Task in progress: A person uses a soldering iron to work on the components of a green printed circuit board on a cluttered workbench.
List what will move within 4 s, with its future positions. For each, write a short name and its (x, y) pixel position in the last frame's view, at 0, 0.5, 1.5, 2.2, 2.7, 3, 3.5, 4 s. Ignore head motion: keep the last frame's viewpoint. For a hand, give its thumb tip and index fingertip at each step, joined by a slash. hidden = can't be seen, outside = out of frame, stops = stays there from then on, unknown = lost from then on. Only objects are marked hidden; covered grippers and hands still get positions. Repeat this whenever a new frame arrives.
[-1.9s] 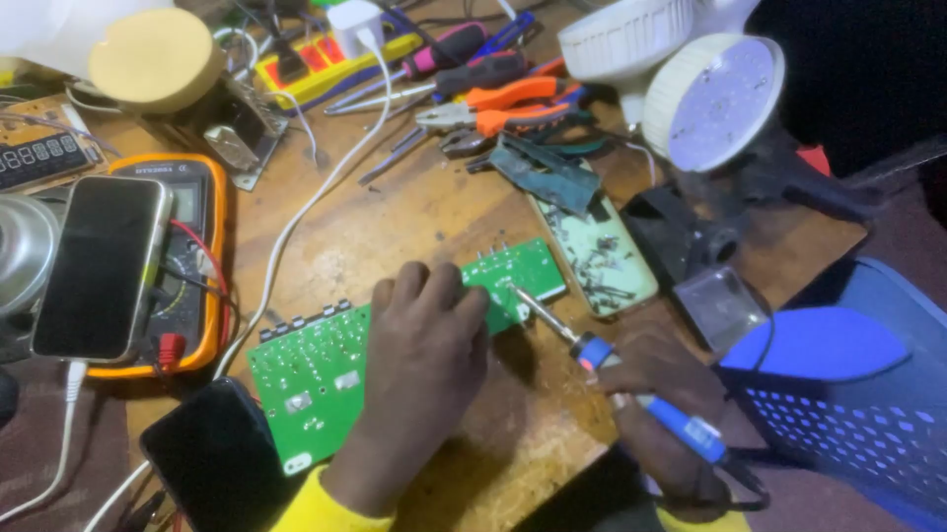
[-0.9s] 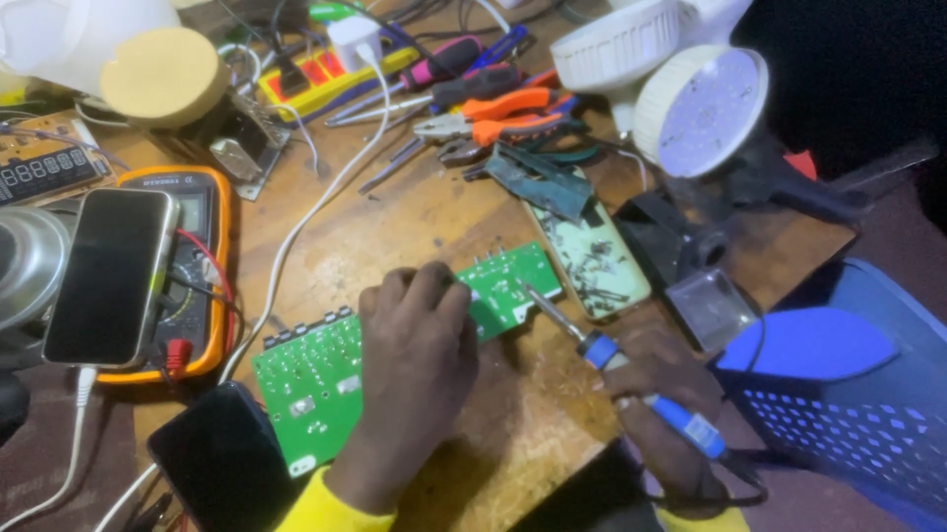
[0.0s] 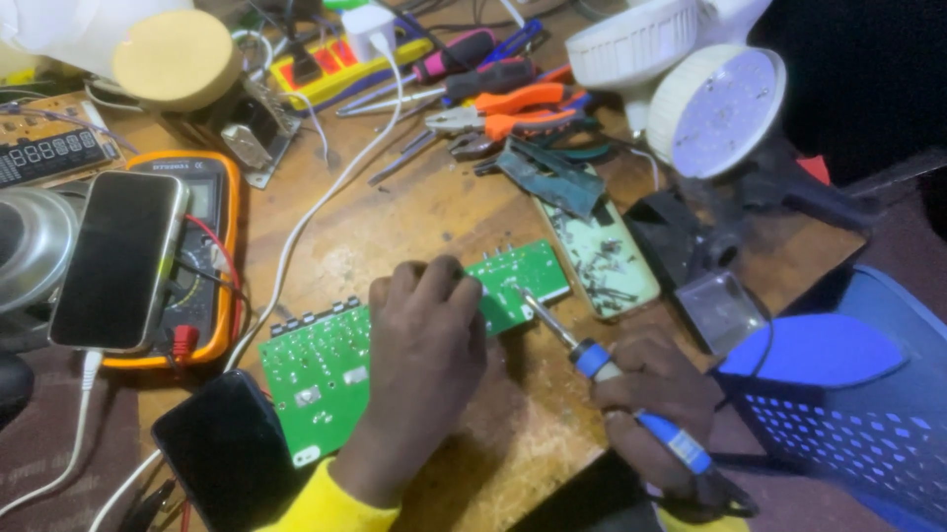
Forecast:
blue-handled soldering iron: (610, 378) (617, 369) (624, 362) (620, 348) (618, 348) (615, 348) (618, 344) (613, 353)
right hand: (608, 406)/(597, 405) (616, 390)/(610, 399) (629, 381)/(613, 390) (629, 363)/(610, 355) (628, 366)/(608, 355) (625, 365)/(607, 355) (636, 352)/(613, 341) (625, 369)/(606, 364)

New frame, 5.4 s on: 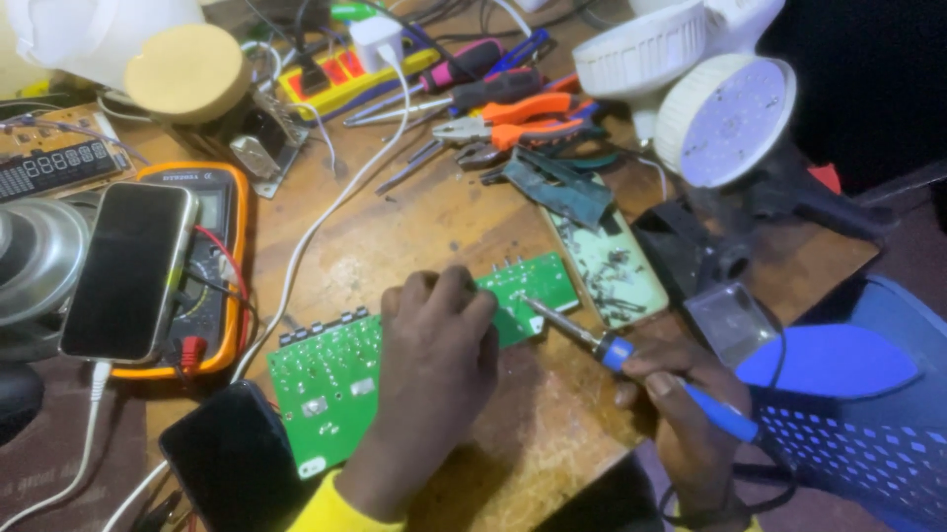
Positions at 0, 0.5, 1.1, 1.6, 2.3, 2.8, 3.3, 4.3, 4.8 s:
blue-handled soldering iron: (633, 364) (642, 364) (640, 364) (639, 366) (631, 376) (627, 377) (643, 365) (617, 387) (633, 375)
right hand: (652, 377)/(632, 369) (662, 376)/(643, 365) (658, 373)/(636, 365) (656, 373)/(634, 367) (641, 395)/(619, 396) (638, 411)/(615, 407) (657, 391)/(636, 387) (619, 424)/(599, 417) (648, 400)/(623, 402)

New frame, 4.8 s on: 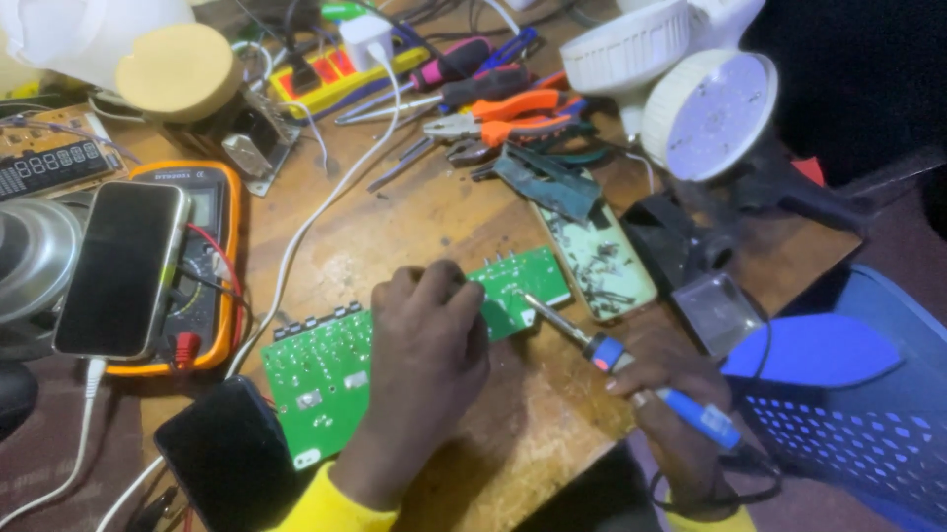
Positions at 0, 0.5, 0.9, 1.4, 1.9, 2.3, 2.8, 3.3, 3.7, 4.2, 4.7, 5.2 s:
blue-handled soldering iron: (624, 366) (618, 379) (643, 363) (659, 330) (653, 325) (664, 351) (582, 363) (556, 394) (547, 391) (526, 402) (538, 397) (536, 404)
left hand: (473, 323)/(473, 314) (476, 322)/(474, 313) (480, 322)/(479, 315) (479, 333)/(484, 317) (422, 476)/(420, 464) (429, 452)/(425, 456) (394, 376)/(394, 356) (354, 381)/(356, 355) (372, 384)/(364, 366) stops
right hand: (639, 390)/(616, 394) (622, 416)/(608, 413) (652, 380)/(626, 385) (688, 343)/(657, 322) (688, 335)/(645, 303) (694, 343)/(652, 329) (620, 365)/(569, 333) (582, 401)/(547, 372) (570, 394)/(541, 365) (552, 411)/(515, 380) (562, 406)/(528, 377) (568, 415)/(527, 381)

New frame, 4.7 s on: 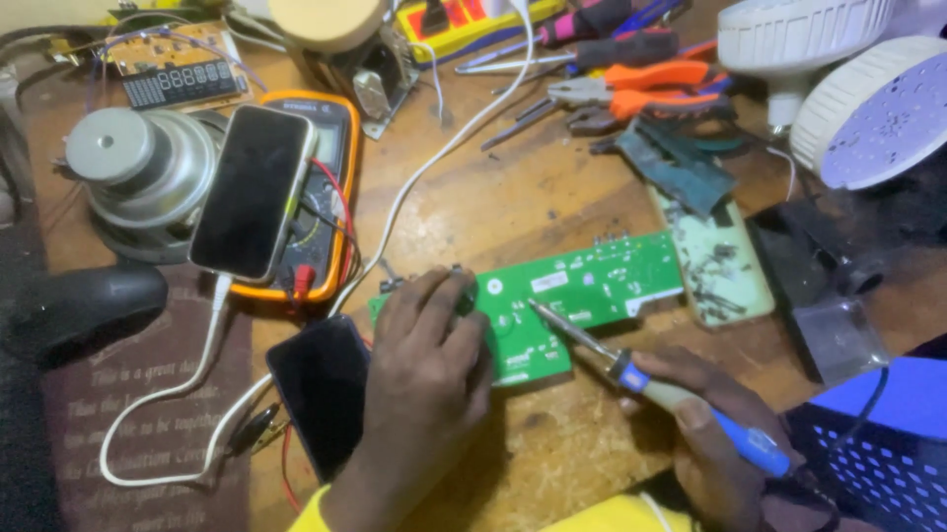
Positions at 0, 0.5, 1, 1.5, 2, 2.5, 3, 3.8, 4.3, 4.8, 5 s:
left hand: (482, 341)/(478, 325) (483, 345)/(482, 324) (483, 349)/(482, 328) (486, 345)/(485, 324) (436, 328)/(439, 311) (440, 327)/(442, 313) (438, 327)/(443, 316) (445, 326)/(447, 317) (445, 324)/(447, 314) (456, 335)/(452, 308) (474, 348)/(476, 319)
right hand: (680, 400)/(640, 364) (683, 410)/(634, 367) (679, 408)/(633, 367) (683, 409)/(634, 365) (680, 400)/(636, 365) (666, 425)/(624, 385) (683, 430)/(639, 389) (673, 418)/(634, 380) (680, 407)/(633, 374) (677, 415)/(626, 376) (682, 409)/(632, 368)

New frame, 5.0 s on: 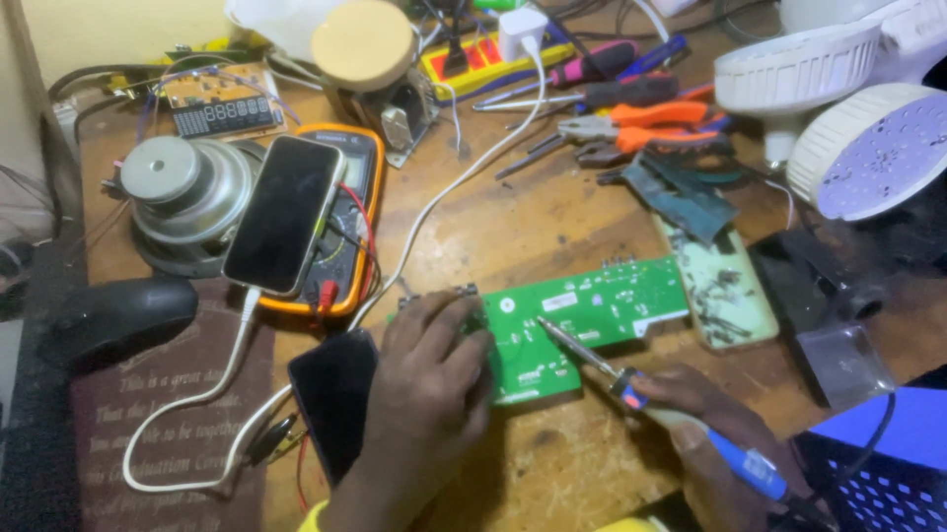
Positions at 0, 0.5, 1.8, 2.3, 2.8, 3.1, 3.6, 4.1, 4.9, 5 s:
blue-handled soldering iron: (650, 403) (642, 408) (645, 413) (648, 407) (642, 412) (644, 414) (642, 414) (634, 430) stops
right hand: (683, 427)/(636, 389) (674, 433)/(631, 392) (683, 432)/(637, 391) (687, 423)/(641, 379) (672, 438)/(634, 403) (676, 436)/(638, 401) (677, 446)/(637, 402) (643, 480)/(611, 438) (667, 462)/(620, 427) (655, 471)/(613, 433)

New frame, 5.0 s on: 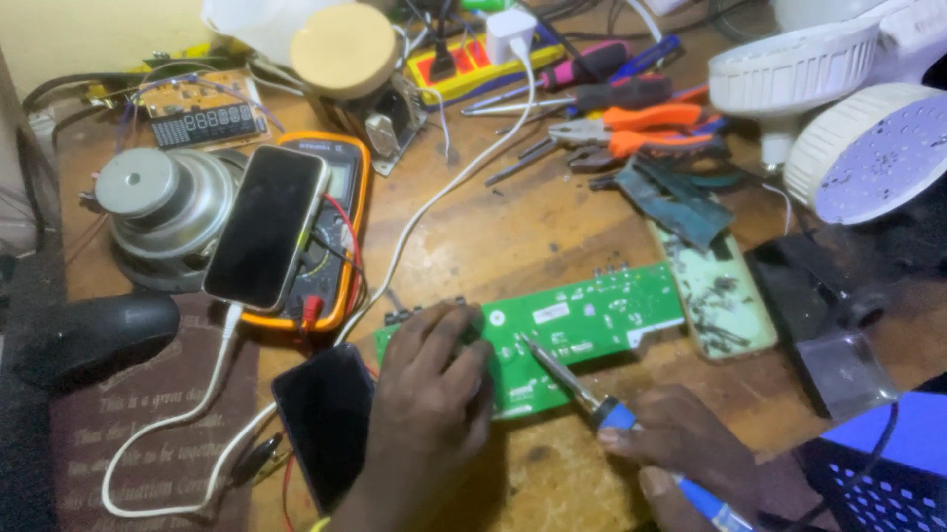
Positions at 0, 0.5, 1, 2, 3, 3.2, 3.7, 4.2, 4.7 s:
blue-handled soldering iron: (632, 434) (625, 441) (635, 428) (652, 418) (599, 420) (597, 415) (587, 421) (588, 420) (592, 413)
left hand: (481, 375)/(486, 347) (484, 373)/(484, 350) (481, 377)/(484, 346) (482, 374)/(480, 341) (420, 391)/(429, 368) (429, 398)/(427, 384) (435, 391)/(431, 372) stops
right hand: (651, 480)/(608, 441) (639, 482)/(600, 459) (665, 472)/(616, 444) (692, 459)/(644, 433) (636, 446)/(597, 388) (627, 438)/(592, 388) (615, 445)/(580, 389) (622, 444)/(585, 387) (631, 432)/(589, 378)

